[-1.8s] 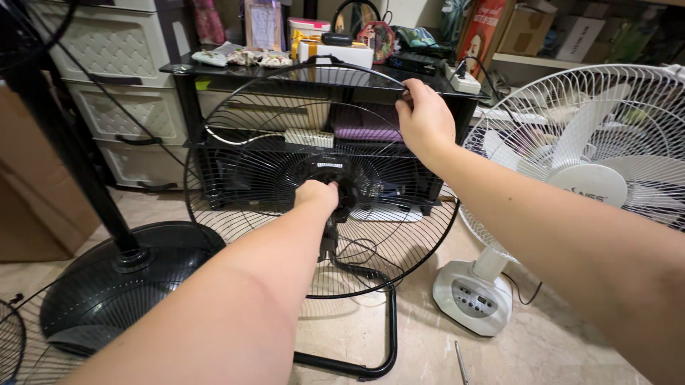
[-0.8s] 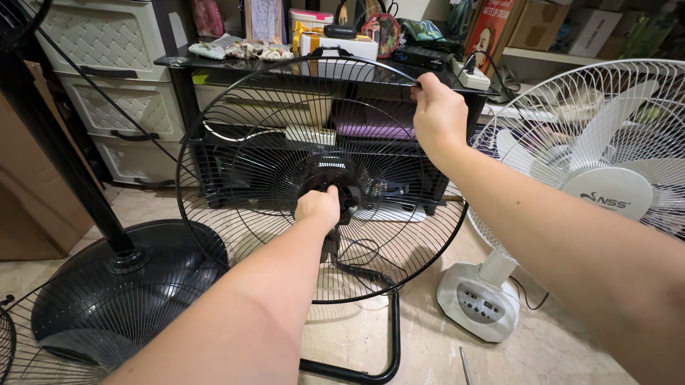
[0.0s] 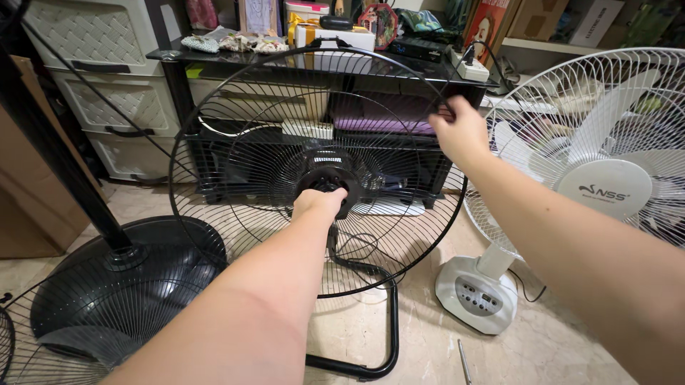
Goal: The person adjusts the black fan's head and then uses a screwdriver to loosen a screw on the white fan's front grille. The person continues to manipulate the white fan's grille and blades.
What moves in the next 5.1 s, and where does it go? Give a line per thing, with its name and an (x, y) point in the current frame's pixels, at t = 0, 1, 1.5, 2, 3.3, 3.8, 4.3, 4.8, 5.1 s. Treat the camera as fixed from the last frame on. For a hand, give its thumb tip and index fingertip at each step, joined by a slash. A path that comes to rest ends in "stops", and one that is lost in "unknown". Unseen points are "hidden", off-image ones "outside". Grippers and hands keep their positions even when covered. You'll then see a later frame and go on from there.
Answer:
black floor fan with wire grille: (320, 174) (322, 169) (324, 172) (324, 169) (323, 167) (323, 165) (328, 169) (333, 172) (338, 169)
left hand: (345, 192)/(328, 207) (348, 196)/(321, 201) (337, 182)/(325, 207) (334, 180)/(326, 196) (347, 192)/(316, 198) (346, 193)/(314, 199) (324, 191)/(322, 198) (296, 173)/(291, 155) (268, 155)/(251, 122)
right hand: (433, 118)/(445, 106) (454, 177)/(454, 177) (452, 179)/(453, 180) (454, 178)/(452, 179) (450, 183)/(450, 184) (451, 183)/(448, 186) (455, 192)/(475, 186) (354, 193)/(355, 213) (341, 173)/(332, 204)

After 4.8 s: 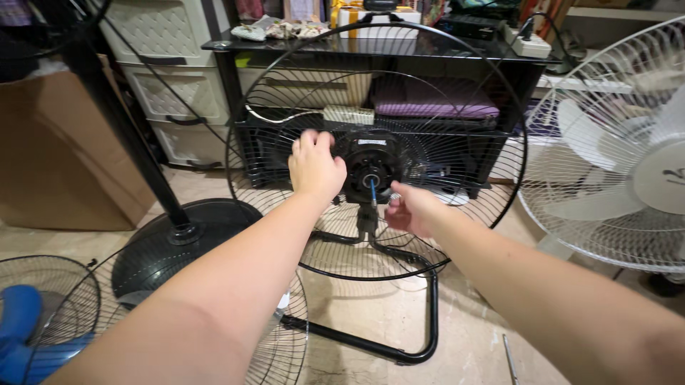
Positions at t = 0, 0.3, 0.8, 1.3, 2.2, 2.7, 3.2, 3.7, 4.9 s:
black floor fan with wire grille: (372, 160) (379, 158) (384, 159) (388, 161) (387, 162) (386, 164) (386, 165) (383, 178) (379, 178)
left hand: (336, 161)/(332, 143) (310, 143)/(295, 110) (301, 77)/(276, 55) (279, 79)/(272, 85) (277, 78)/(269, 87) (274, 83)/(265, 92) (276, 84)/(266, 93) (278, 115)/(257, 97) (394, 194)/(387, 198)
right hand: (394, 183)/(394, 203) (380, 162)/(371, 193) (377, 158)/(359, 183) (379, 160)/(367, 183) (368, 170)/(377, 187) (370, 165)/(380, 195) (372, 165)/(383, 194) (377, 194)/(381, 215) (494, 199)/(462, 221)

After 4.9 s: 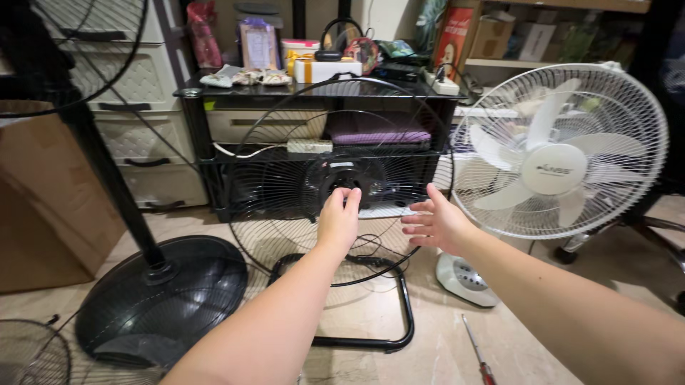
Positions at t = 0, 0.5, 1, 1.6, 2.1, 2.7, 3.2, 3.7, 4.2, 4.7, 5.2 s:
black floor fan with wire grille: (340, 186) (320, 182) stops
red-handled screwdriver: (478, 355) (478, 355) (478, 355) (478, 355) (478, 355) (478, 355) (484, 364) (481, 327) (537, 244) outside (681, 112)
left hand: (357, 189)/(351, 195) (411, 174)/(416, 187) (447, 168)/(450, 178) (464, 163)/(468, 176) (454, 214)/(463, 229) (433, 252)/(447, 269) (433, 254)/(446, 270) (453, 235)/(455, 247) (508, 172)/(507, 182) (552, 135)/(545, 82) (567, 127)/(556, 62)
right hand: (430, 186)/(410, 208) (497, 173)/(471, 194) (538, 161)/(509, 178) (564, 158)/(532, 172) (510, 234)/(493, 245) (480, 334)/(476, 334) outside (487, 339)/(479, 341) (548, 253)/(541, 243) outside outside

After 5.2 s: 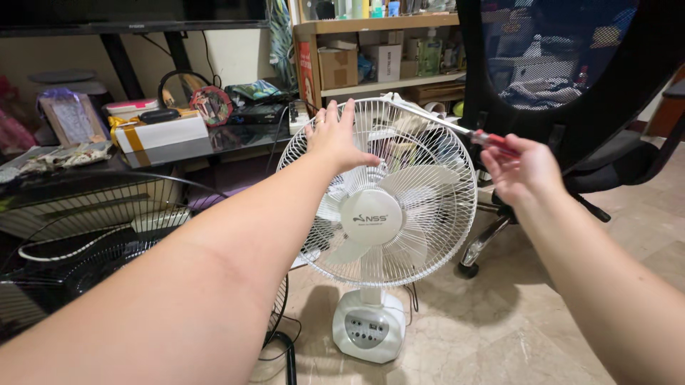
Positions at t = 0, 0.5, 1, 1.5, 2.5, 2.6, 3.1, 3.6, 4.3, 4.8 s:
red-handled screwdriver: (471, 134) (423, 106) (418, 104) (410, 106) (407, 104) (406, 105) (405, 103) (408, 107) (453, 88) (473, 101)
left hand: (377, 166)/(348, 99) (375, 165)/(347, 100) (374, 167)/(347, 103) (377, 167)/(349, 103) (374, 166)/(343, 102) (374, 166)/(343, 102) (374, 165)/(344, 99) (370, 172)/(345, 103) (380, 151)/(348, 104) (389, 128)/(382, 97)
right hand: (510, 137)/(497, 141) (453, 110)/(452, 114) (454, 107)/(448, 112) (457, 113)/(454, 117) (464, 111)/(459, 115) (463, 112)/(456, 117) (463, 112)/(456, 117) (462, 114)/(458, 119) (514, 102)/(495, 105) (536, 99)/(521, 104)

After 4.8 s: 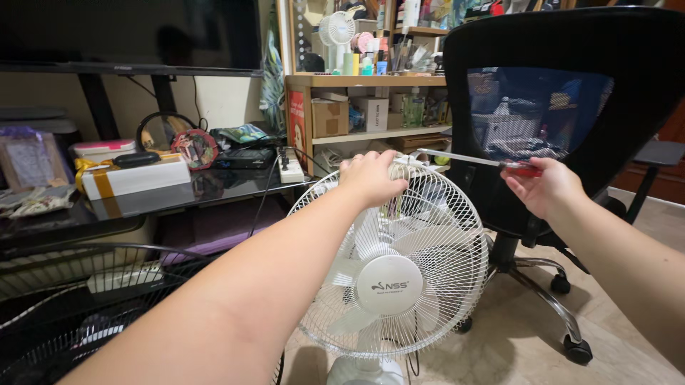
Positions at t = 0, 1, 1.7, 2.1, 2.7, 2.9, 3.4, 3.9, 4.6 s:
right hand: (537, 160)/(522, 163) (525, 162)/(507, 167) (525, 165)/(504, 170) (539, 169)/(511, 171) (536, 169)/(540, 162) (542, 163)/(540, 158) (530, 168)/(527, 164) stops

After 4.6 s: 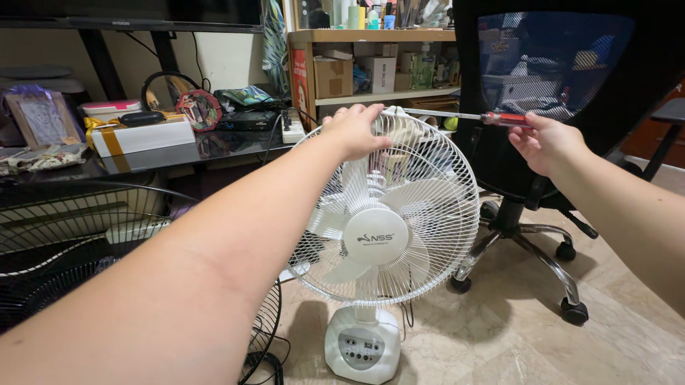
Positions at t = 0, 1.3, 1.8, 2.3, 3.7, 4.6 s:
right hand: (531, 114)/(525, 120) (539, 117)/(531, 109) (538, 109)/(536, 114) (536, 107)/(533, 119) (536, 108)/(534, 110) (539, 101)/(535, 105)

